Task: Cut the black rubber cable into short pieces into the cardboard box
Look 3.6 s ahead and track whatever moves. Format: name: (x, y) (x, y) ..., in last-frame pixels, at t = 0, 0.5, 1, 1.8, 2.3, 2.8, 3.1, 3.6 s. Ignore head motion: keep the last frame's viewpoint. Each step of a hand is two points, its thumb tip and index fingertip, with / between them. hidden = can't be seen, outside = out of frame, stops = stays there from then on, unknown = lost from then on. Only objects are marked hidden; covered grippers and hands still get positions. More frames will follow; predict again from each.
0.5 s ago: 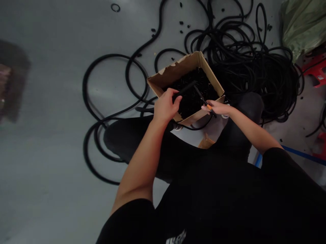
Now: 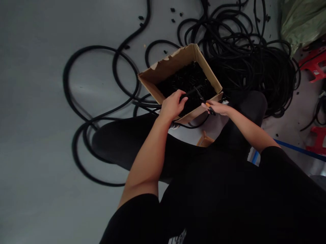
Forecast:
left hand: (185, 98)/(187, 96) (182, 96)/(184, 97) (183, 99)/(184, 99) (178, 94)/(179, 93) (183, 97)/(183, 94) (184, 97)/(184, 94) (182, 94)/(183, 91) (185, 96)/(186, 95)

